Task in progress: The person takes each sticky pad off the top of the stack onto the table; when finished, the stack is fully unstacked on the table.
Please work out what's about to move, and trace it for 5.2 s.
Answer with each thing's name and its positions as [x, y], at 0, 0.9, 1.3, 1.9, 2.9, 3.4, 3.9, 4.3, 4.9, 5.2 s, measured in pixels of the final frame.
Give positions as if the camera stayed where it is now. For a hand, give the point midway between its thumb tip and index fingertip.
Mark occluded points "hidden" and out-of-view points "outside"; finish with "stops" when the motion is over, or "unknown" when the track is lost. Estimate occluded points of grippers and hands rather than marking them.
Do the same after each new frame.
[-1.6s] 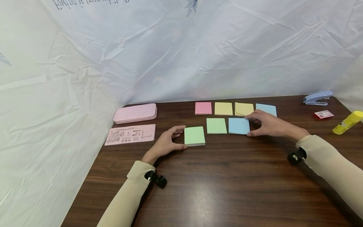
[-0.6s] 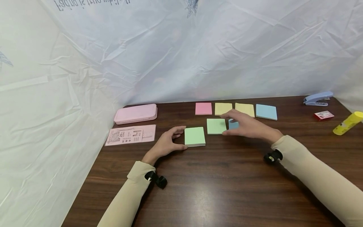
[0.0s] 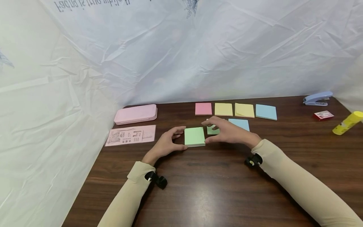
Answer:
green sticky note pad: [195, 136] [194, 136] [194, 136] [201, 132] [248, 122] [257, 125] [261, 125] [263, 128] stops
right hand: [205, 133] [203, 136] [203, 136] [211, 131] [260, 122] [270, 124] [274, 126] [276, 128] [274, 130] [262, 126]

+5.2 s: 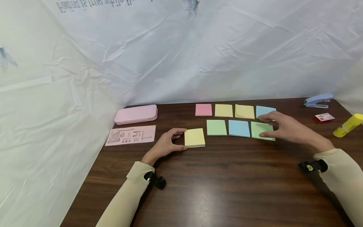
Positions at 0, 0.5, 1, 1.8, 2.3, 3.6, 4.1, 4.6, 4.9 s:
yellow sticky note pad: [195, 137] [195, 137] [194, 137] [195, 136] [208, 129] [275, 123] [284, 126] [289, 132] [289, 133]
right hand: [262, 127] [222, 130] [202, 135] [203, 136] [218, 128] [289, 124] [300, 127] [305, 134] [304, 136]

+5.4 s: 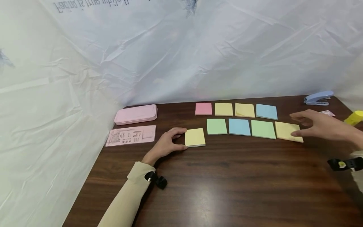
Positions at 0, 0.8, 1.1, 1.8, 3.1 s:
yellow sticky note pad: [195, 137] [195, 137] [195, 137] [194, 137] [224, 143]
right hand: [295, 126] [221, 129] [207, 133] [202, 137] [233, 143]

